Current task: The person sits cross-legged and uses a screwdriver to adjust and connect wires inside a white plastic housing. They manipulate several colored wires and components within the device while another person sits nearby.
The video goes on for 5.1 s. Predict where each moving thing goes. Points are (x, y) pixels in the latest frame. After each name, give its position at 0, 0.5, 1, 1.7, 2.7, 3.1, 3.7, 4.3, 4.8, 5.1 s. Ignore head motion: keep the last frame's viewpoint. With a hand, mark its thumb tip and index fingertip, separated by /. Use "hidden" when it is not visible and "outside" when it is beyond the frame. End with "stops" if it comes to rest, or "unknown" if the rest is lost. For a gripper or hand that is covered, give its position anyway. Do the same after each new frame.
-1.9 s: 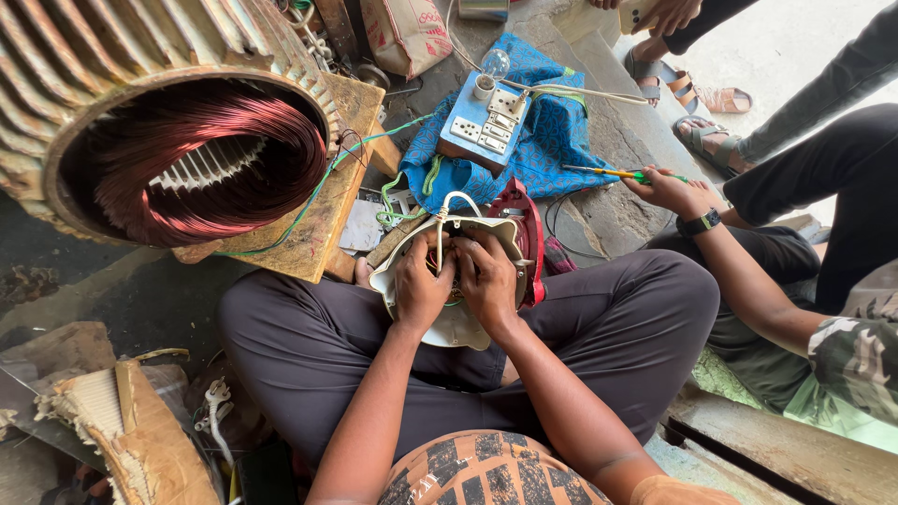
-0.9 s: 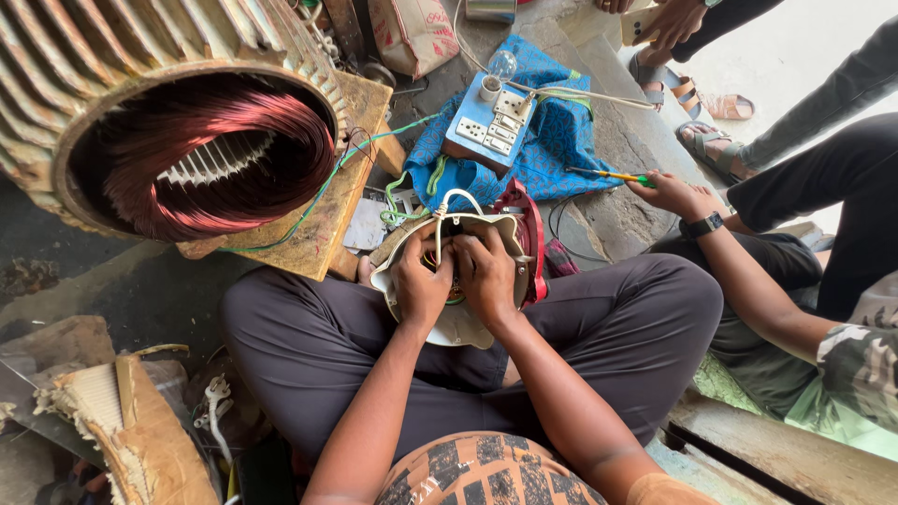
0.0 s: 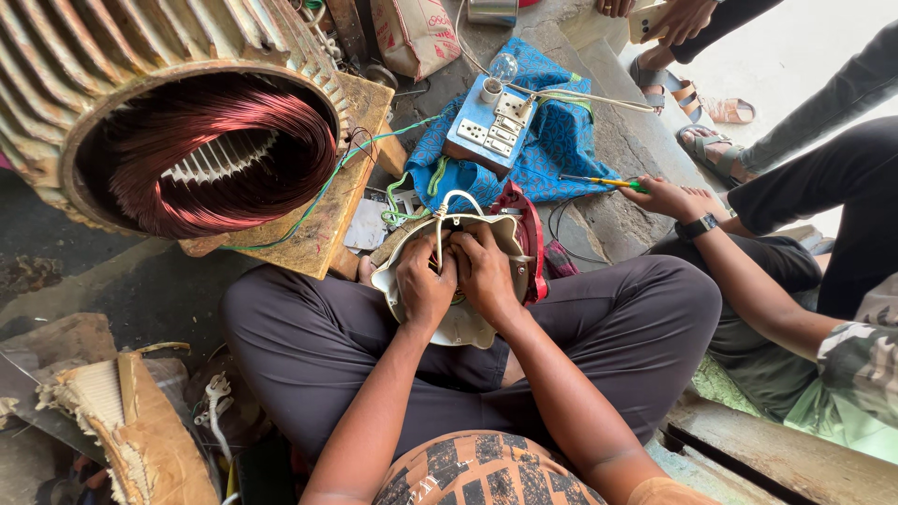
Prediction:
right hand: (454, 247)/(451, 237) (454, 250)/(451, 240) (458, 254)/(458, 243) (473, 256)/(462, 243) (464, 248)/(475, 236) (467, 248)/(488, 241) (469, 247)/(482, 244) (477, 255)/(466, 240) (479, 261)/(465, 241) (478, 266)/(464, 242)

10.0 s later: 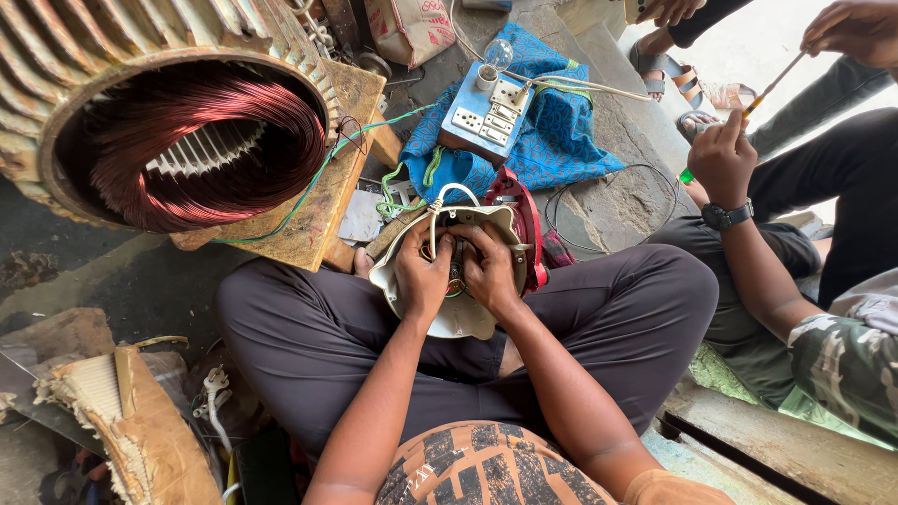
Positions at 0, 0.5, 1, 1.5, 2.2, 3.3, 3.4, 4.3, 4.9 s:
left hand: (448, 237)/(437, 214) (447, 237)/(445, 221) (445, 239)/(446, 227) (446, 238)/(449, 228) (443, 237)/(444, 226) (445, 244)/(442, 232) (445, 243)/(441, 229) (445, 239)/(443, 218) (446, 235)/(446, 216)

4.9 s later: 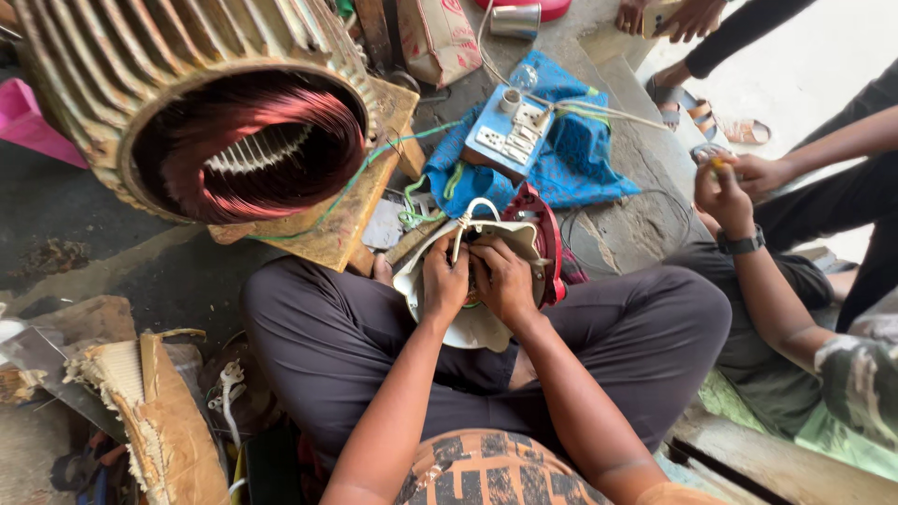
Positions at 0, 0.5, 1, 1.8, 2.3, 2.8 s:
left hand: (464, 244)/(465, 226) (460, 252)/(454, 232) (472, 257)/(465, 254) stops
right hand: (472, 258)/(471, 247) (473, 269)/(469, 259) (479, 257)/(488, 241) (492, 263)/(486, 246) (491, 263)/(484, 247) (490, 259)/(477, 241)

